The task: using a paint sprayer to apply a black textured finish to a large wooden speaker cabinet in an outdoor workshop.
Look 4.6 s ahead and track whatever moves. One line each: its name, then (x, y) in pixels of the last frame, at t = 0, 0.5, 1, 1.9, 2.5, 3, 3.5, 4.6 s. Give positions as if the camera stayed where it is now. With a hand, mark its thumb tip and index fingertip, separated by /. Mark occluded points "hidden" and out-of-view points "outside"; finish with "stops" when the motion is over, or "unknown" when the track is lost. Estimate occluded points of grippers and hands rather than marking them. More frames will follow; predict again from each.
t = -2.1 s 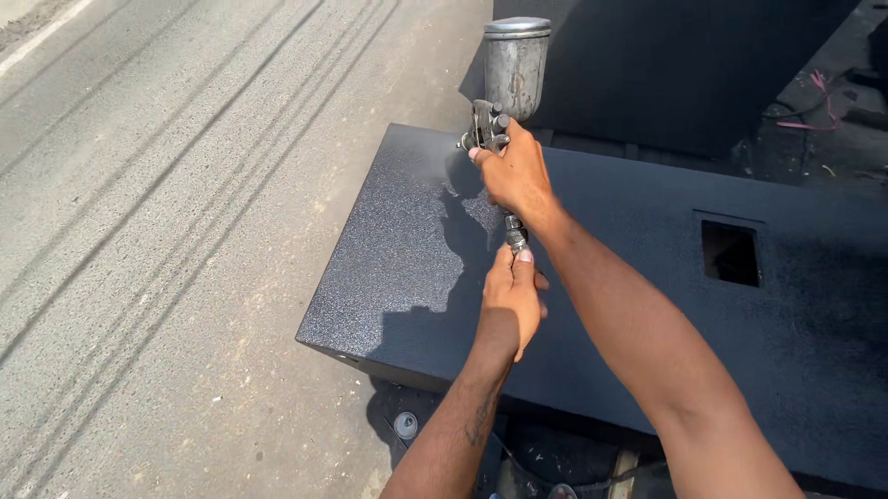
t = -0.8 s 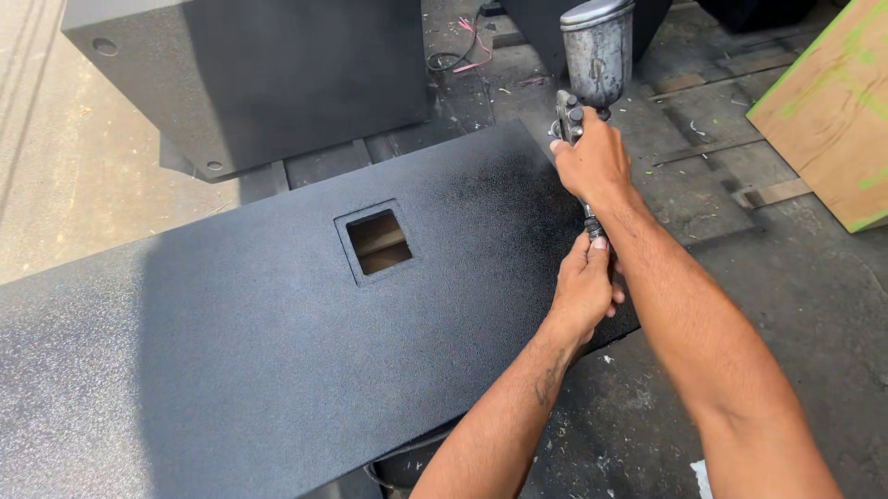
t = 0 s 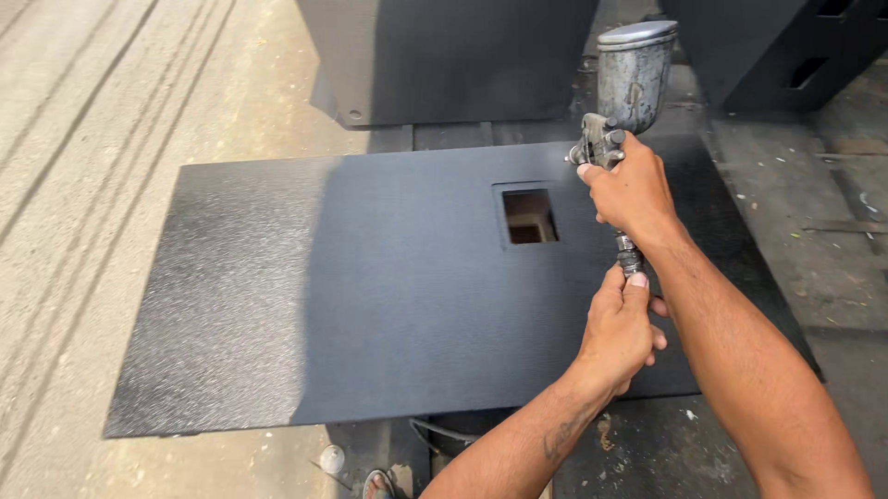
metal paint spray gun: (610, 130) (271, 134) (136, 132) (584, 108) (815, 100) (828, 107) (767, 144) (759, 104)
black air hose: (444, 432) (337, 399) (264, 457) (574, 368) (728, 365) (790, 367) hidden (712, 363)
left hand: (636, 281)/(644, 273) (327, 270)/(344, 261) (207, 262)/(230, 252) (599, 246)/(606, 243) (788, 247)/(785, 254) (785, 445)/(793, 448) unknown
right hand: (587, 174)/(595, 164) (262, 173)/(273, 158) (118, 165)/(133, 158) (560, 143)/(567, 130) (778, 137)/(794, 116) (788, 141)/(808, 122) (734, 176)/(741, 163) (724, 141)/(736, 130)

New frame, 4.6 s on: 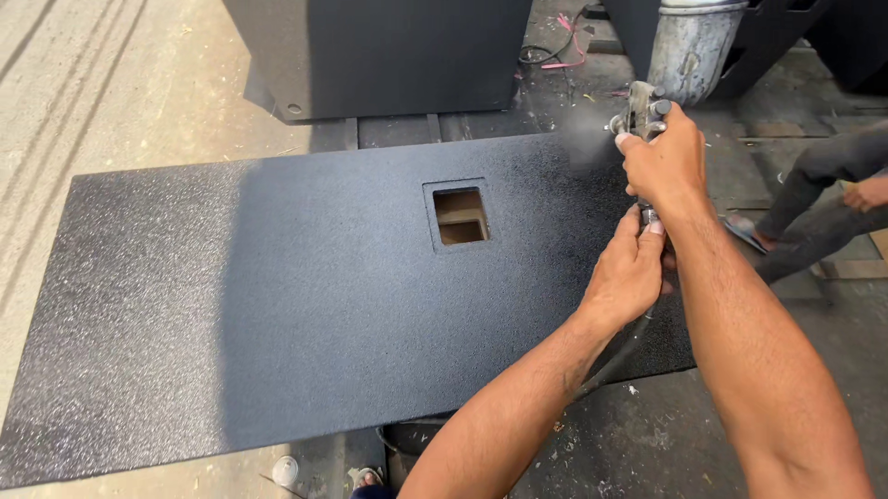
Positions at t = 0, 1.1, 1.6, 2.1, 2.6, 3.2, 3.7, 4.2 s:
metal paint spray gun: (652, 104) (234, 173) (630, 221) (663, 457) outside outside outside outside
black air hose: (617, 360) (371, 435) outside outside outside outside outside outside
left hand: (655, 222)/(642, 211) (331, 303)/(314, 275) (685, 495)/(669, 433) outside outside outside unknown
right hand: (623, 141)/(634, 130) (235, 218)/(235, 199) (605, 258)/(614, 253) outside outside outside outside outside

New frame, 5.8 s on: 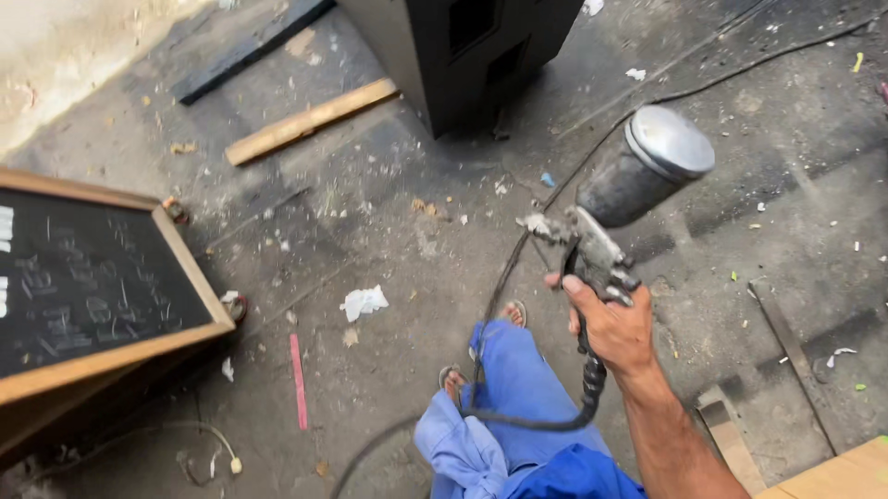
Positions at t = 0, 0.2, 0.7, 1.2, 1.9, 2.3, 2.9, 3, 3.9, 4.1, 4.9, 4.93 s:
metal paint spray gun: (599, 236) (578, 235) (522, 145) (457, 102) (447, 170) (448, 184) (454, 189) (461, 193) (494, 54) outside outside outside
black air hose: (409, 424) (398, 397) (372, 285) (326, 201) (347, 207) (354, 206) (349, 217) (349, 221) (377, 242) (407, 228) (653, 69) (649, 61)
left hand: (327, 476)/(314, 471) (361, 428)/(347, 417) (487, 279)/(486, 285) (397, 214)/(386, 227) (406, 228)/(405, 233) (411, 231)/(411, 239) (415, 247)/(414, 257) (421, 254)/(420, 264) (538, 183)/(561, 188) (586, 123)/(610, 116) outside outside
right hand: (568, 272)/(552, 276) (539, 269)/(528, 272) (482, 182)/(469, 185) (414, 124)/(400, 140) (426, 177)/(424, 180) (430, 189)/(426, 195) (432, 197)/(423, 202) (437, 203)/(426, 208) (481, 110)/(489, 82) (533, 46)/(537, 24) outside outside

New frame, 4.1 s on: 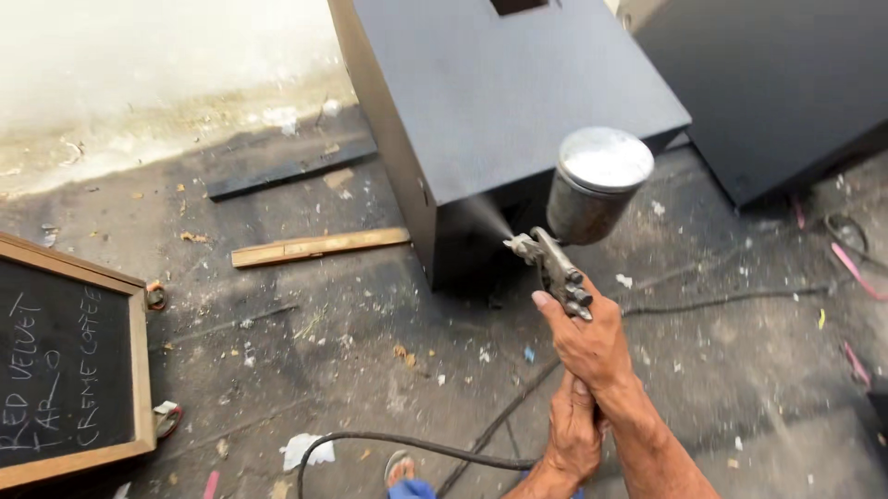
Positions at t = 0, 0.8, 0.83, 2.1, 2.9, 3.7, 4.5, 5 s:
metal paint spray gun: (558, 252) (865, 170) (867, 172) (641, 279) (512, 313) (555, 298) (598, 287) (515, 317)
black air hose: (382, 438) (649, 328) (646, 319) (501, 319) (414, 343) (434, 361) (466, 369) (439, 374)
left hand: (585, 379)/(608, 374) (830, 272)/(826, 293) (827, 273)/(822, 294) (626, 325)/(629, 337) (540, 357)/(539, 351) (581, 350)/(580, 345) (617, 343)/(612, 328) (564, 363)/(553, 347)
right hand: (544, 298)/(550, 276) (834, 194)/(819, 207) (835, 194)/(818, 210) (625, 290)/(621, 296) (513, 334)/(511, 315) (552, 317)/(553, 300) (591, 306)/(595, 291) (516, 338)/(513, 319)

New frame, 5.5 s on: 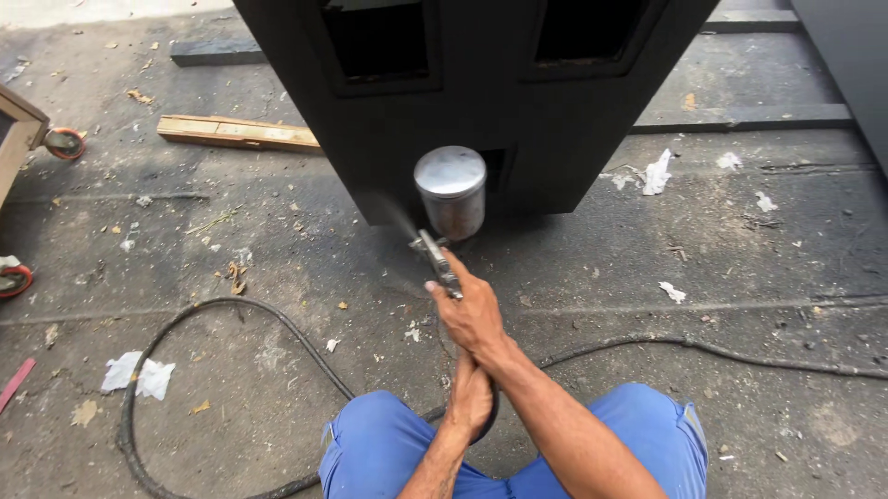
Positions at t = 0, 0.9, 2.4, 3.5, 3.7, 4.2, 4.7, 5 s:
metal paint spray gun: (441, 249) (690, 249) (572, 234) (537, 230) (446, 231) (403, 221) (649, 207) (753, 212)
black air hose: (257, 305) (328, 323) (300, 327) (289, 333) (256, 336) (253, 337) (317, 337) (352, 340)
left hand: (498, 354)/(493, 326) (658, 355)/(666, 336) (580, 348)/(588, 331) (561, 350)/(560, 311) (488, 351)/(487, 317) (462, 342)/(458, 309) (642, 346)/(647, 337) (715, 350)/(722, 339)
right hand: (432, 287)/(439, 253) (653, 277)/(678, 252) (550, 271)/(565, 236) (517, 269)/(539, 225) (434, 277)/(447, 227) (395, 271)/(404, 217) (613, 255)/(632, 221) (702, 251)/(725, 233)

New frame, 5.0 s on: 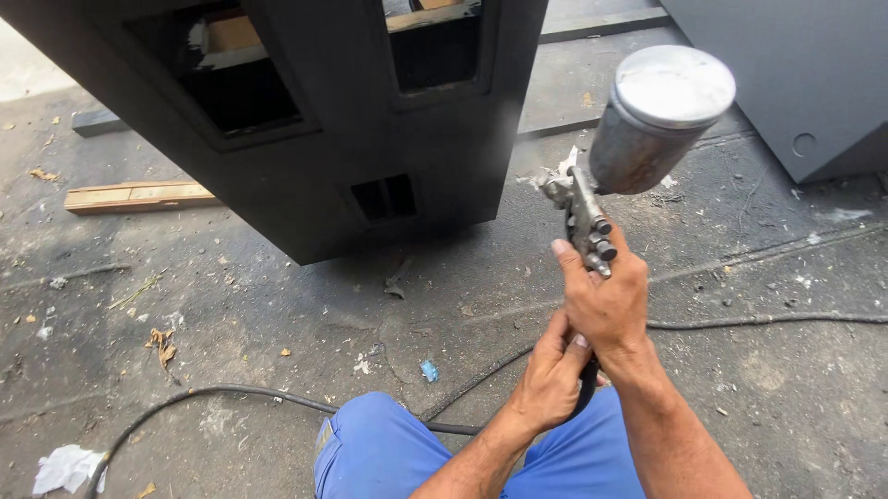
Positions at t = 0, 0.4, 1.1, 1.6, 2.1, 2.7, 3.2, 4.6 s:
metal paint spray gun: (594, 201) (603, 177) (226, 255) (299, 212) (613, 156) (593, 134) (184, 199) outside
black air hose: (243, 392) (248, 387) (74, 434) (112, 422) (237, 393) (224, 401) (36, 478) (265, 421)
left hand: (590, 330)/(598, 319) (595, 320)/(607, 308) (333, 378)/(320, 330) (387, 363)/(393, 323) (609, 323)/(596, 267) (597, 319)/(609, 294) (316, 371)/(318, 309) (749, 261)/(767, 205)
right hand: (560, 243)/(579, 223) (568, 225)/(594, 189) (226, 316)/(227, 248) (295, 283)/(299, 213) (570, 210)/(586, 205) (552, 195)/(578, 161) (192, 280)/(184, 189) (745, 77)/(783, 57)

